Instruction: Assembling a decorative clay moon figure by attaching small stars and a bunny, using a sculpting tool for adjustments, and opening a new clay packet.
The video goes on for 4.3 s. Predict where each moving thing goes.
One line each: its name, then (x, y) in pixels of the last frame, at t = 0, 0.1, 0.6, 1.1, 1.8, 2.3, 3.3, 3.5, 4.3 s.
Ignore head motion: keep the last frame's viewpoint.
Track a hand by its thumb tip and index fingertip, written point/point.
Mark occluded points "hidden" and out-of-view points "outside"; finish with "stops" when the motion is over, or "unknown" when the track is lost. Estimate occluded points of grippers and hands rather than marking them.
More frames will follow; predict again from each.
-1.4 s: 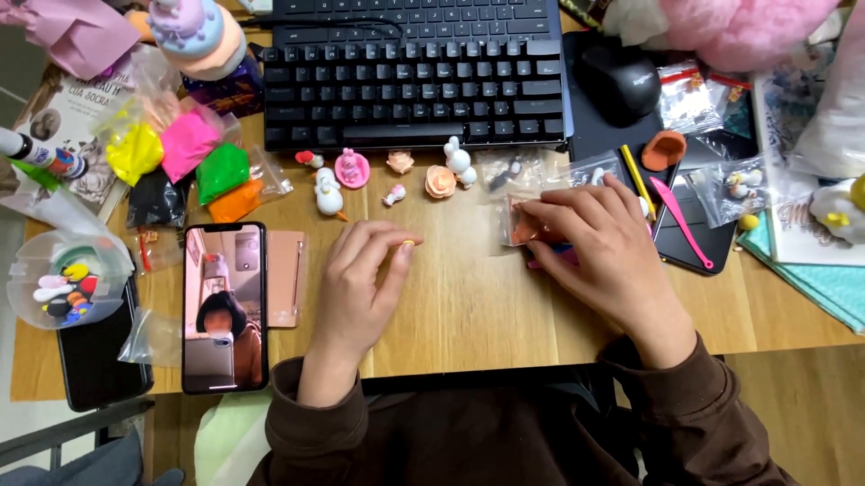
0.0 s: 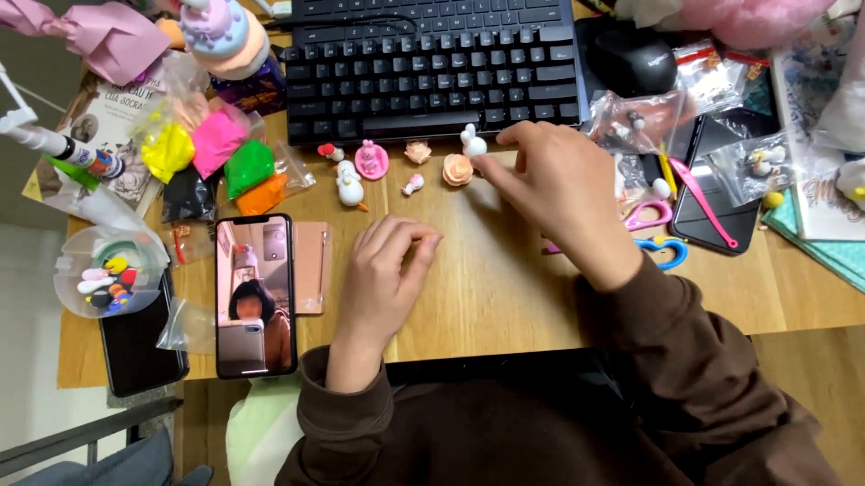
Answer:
white clay bunny figure: (473, 143) (472, 142) (497, 170) (506, 201) (511, 218) (514, 155) (495, 147) stops
tiny yellow clay piece: hidden hidden hidden hidden (468, 255) (410, 244) (425, 238) (428, 236) hidden
left hand: (435, 238)/(435, 242) (431, 237)/(436, 239) (430, 229)/(459, 222) (485, 229)/(505, 247) (499, 247)/(513, 236) (422, 236)/(449, 216) (418, 241)/(449, 214) (435, 241)/(438, 202) (431, 240)/(438, 196)
right hand: (485, 162)/(503, 147) (478, 159)/(498, 145) (514, 169)/(493, 177) (526, 204)/(490, 201) (533, 203)/(522, 213) (525, 151)/(538, 152) (530, 137)/(537, 118) (522, 204)/(518, 181) (466, 234)/(469, 236)

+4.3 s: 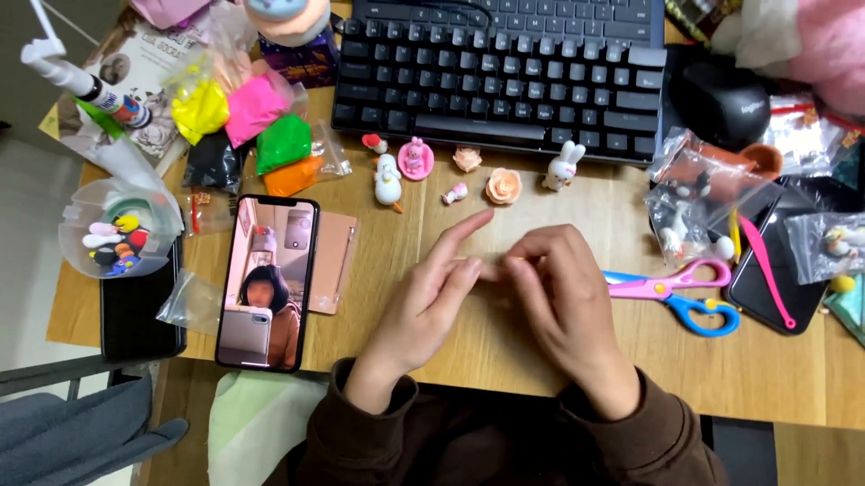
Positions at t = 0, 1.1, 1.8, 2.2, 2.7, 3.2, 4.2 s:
tiny yellow clay piece: hidden hidden (507, 268) (493, 249) (468, 255) (476, 259) (493, 267)
left hand: (476, 259)/(489, 211) (482, 271)/(473, 267) (505, 274)/(516, 250) (505, 255)/(494, 245) (482, 263)/(480, 254) (486, 279)/(501, 263) (495, 285)/(514, 273)
right hand: (514, 259)/(516, 260) (489, 274)/(480, 265) (520, 262)/(495, 270) (525, 253)/(494, 242) (640, 320)/(618, 308) (640, 324)/(616, 314) (836, 311)/(855, 297)

